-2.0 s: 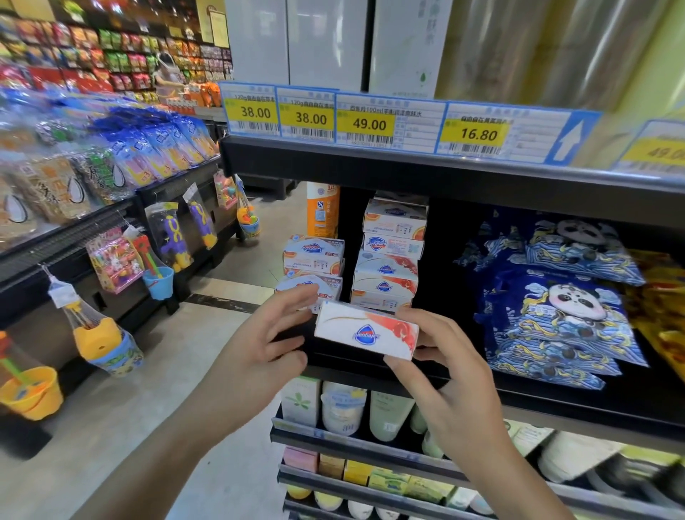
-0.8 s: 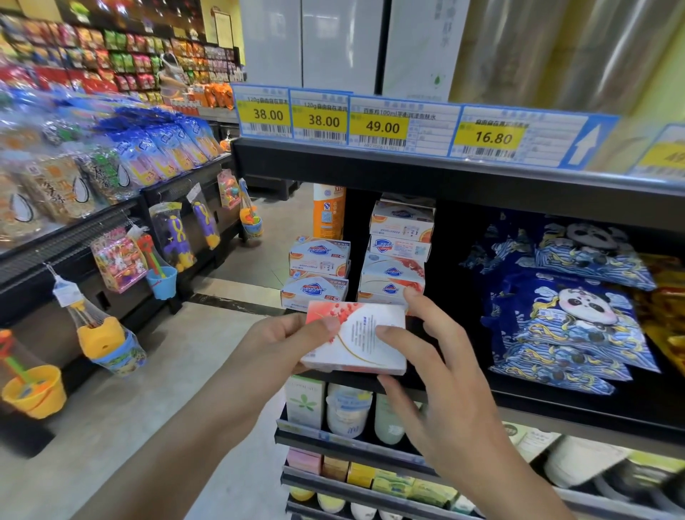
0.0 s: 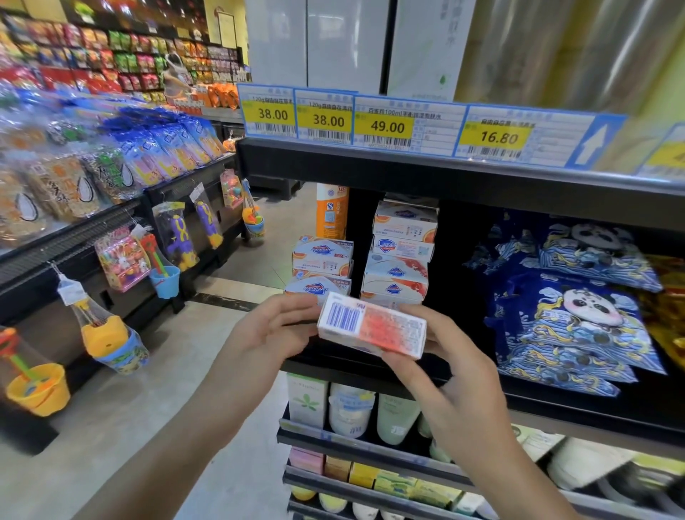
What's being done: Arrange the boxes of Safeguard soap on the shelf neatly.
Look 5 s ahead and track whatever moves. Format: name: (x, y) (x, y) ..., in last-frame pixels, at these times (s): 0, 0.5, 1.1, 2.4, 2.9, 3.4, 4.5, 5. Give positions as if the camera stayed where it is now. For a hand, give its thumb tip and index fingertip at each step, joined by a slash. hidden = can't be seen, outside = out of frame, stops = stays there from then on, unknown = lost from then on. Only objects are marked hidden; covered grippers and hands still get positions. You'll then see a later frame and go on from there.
white and red Safeguard soap box: (371, 326) (376, 327) (338, 319) (315, 276) stops
white and red Safeguard soap box: (395, 278) (395, 278) (395, 278) (395, 278) (391, 278) (391, 279) (382, 339) (381, 337)
left hand: (300, 336)/(322, 306) (341, 370)/(337, 284) (324, 340)/(309, 287) (307, 304)/(280, 257) (347, 348)/(338, 308) (350, 350)/(339, 309) (345, 336)/(351, 312) (328, 362)/(346, 297)
right hand: (391, 355)/(396, 310) (411, 326)/(408, 296) (392, 336)/(388, 327) (377, 353)/(379, 337) (401, 309)/(406, 266) (413, 305)/(405, 269) (415, 374)/(411, 338) (406, 370)/(405, 326)

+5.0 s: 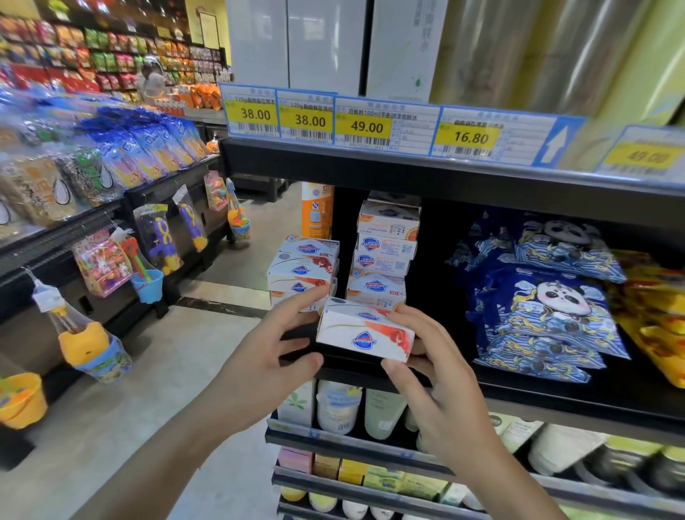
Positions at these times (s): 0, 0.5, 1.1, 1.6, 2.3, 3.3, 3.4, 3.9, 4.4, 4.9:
white and red Safeguard soap box: (365, 331) (357, 338) (351, 326) (348, 332) (359, 335) (293, 325) (287, 321) (284, 314) (285, 306) (285, 306)
left hand: (314, 358)/(331, 294) (335, 350)/(338, 312) (328, 313)/(332, 302) (323, 303)/(333, 337) (329, 363)/(322, 280) (284, 340)/(269, 290) (278, 336)/(263, 290) (276, 328)/(267, 290) (319, 352)/(322, 316) (344, 380)/(360, 352)
right hand: (390, 362)/(388, 320) (385, 365)/(400, 310) (391, 372)/(372, 330) (384, 363)/(376, 326) (391, 339)/(392, 298) (371, 361)/(363, 353) (371, 361)/(365, 354) (371, 361)/(364, 354) (388, 325)/(393, 297) (388, 327)/(389, 299)

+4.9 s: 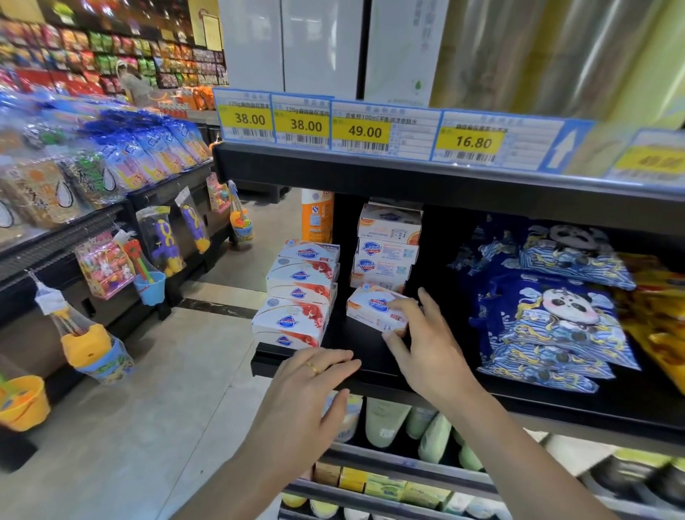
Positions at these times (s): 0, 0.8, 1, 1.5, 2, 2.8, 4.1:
white and orange Safeguard soap box: (379, 309) (381, 341) (379, 342) (372, 348) (376, 346) (355, 347) (368, 349)
left hand: (344, 389)/(361, 360) (350, 371)/(343, 294) (346, 365)/(343, 301) (336, 365)/(350, 305) (354, 368)/(352, 328) (335, 330)/(346, 343) (347, 377)/(347, 303)
right hand: (389, 334)/(391, 305) (398, 377)/(405, 355) (395, 376)/(401, 355) (397, 375)/(398, 342) (415, 355)/(401, 318) (386, 385)/(389, 335) (400, 348)/(386, 326)

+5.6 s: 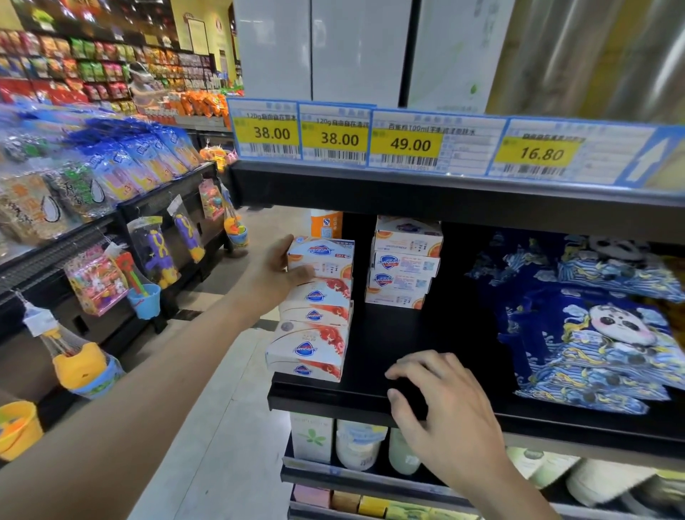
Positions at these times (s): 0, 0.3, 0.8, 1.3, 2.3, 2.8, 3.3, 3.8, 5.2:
white and orange Safeguard soap box: (408, 236) (408, 236) (408, 236) (399, 238) (406, 390) (404, 405) (407, 398) (414, 403) (393, 392)
left hand: (311, 269)/(294, 233) (299, 278)/(278, 234) (391, 418)/(400, 387) (387, 413)/(396, 380) (385, 396)/(382, 372) (380, 408)/(373, 362) (339, 415)/(370, 337) (378, 424)/(387, 368) (363, 370)/(366, 369)
right hand: (394, 392)/(389, 381) (399, 378)/(395, 362) (418, 271)/(425, 225) (412, 255)/(406, 218) (428, 433)/(446, 371) (425, 449)/(438, 426) (428, 446)/(438, 407) (462, 414)/(436, 377) (433, 427)/(428, 379)

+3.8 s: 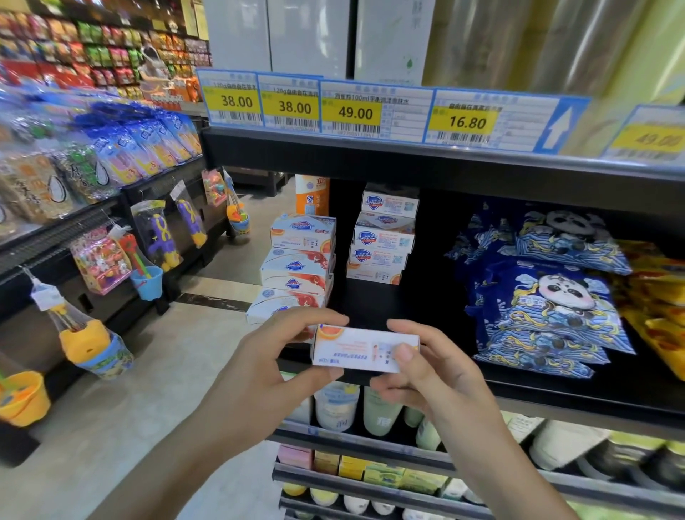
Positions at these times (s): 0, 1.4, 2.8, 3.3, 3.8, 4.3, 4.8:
white and orange Safeguard soap box: (365, 348) (348, 339) (366, 347) (348, 341) (294, 261) (295, 254) (293, 254)
left hand: (335, 368)/(344, 319) (320, 318)/(330, 324) (341, 377)/(347, 310) (334, 373)/(325, 307) (284, 276)/(273, 223) (283, 266)/(264, 220) (290, 299)/(290, 258)
right hand: (403, 355)/(388, 329) (382, 371)/(375, 326) (408, 330)/(382, 328) (362, 375)/(380, 311) (347, 361)/(355, 334) (347, 362)/(354, 335) (367, 324)/(373, 301)

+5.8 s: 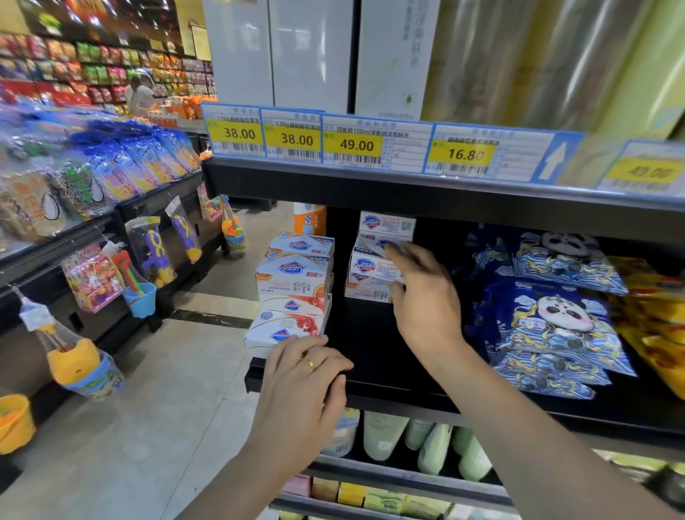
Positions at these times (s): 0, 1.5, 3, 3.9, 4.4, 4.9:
white and orange Safeguard soap box: (376, 263) (366, 352) (361, 353) (371, 345) (369, 353) (358, 350)
left hand: (339, 376)/(351, 368) (345, 387)/(335, 315) (339, 355)/(341, 326) (306, 373)/(336, 305) (348, 372)/(345, 330) (336, 362)/(335, 325)
right hand: (398, 287)/(388, 244) (397, 394)/(400, 334) (381, 397)/(413, 308) (398, 382)/(396, 333) (409, 359)/(382, 348) (403, 369)/(416, 306)

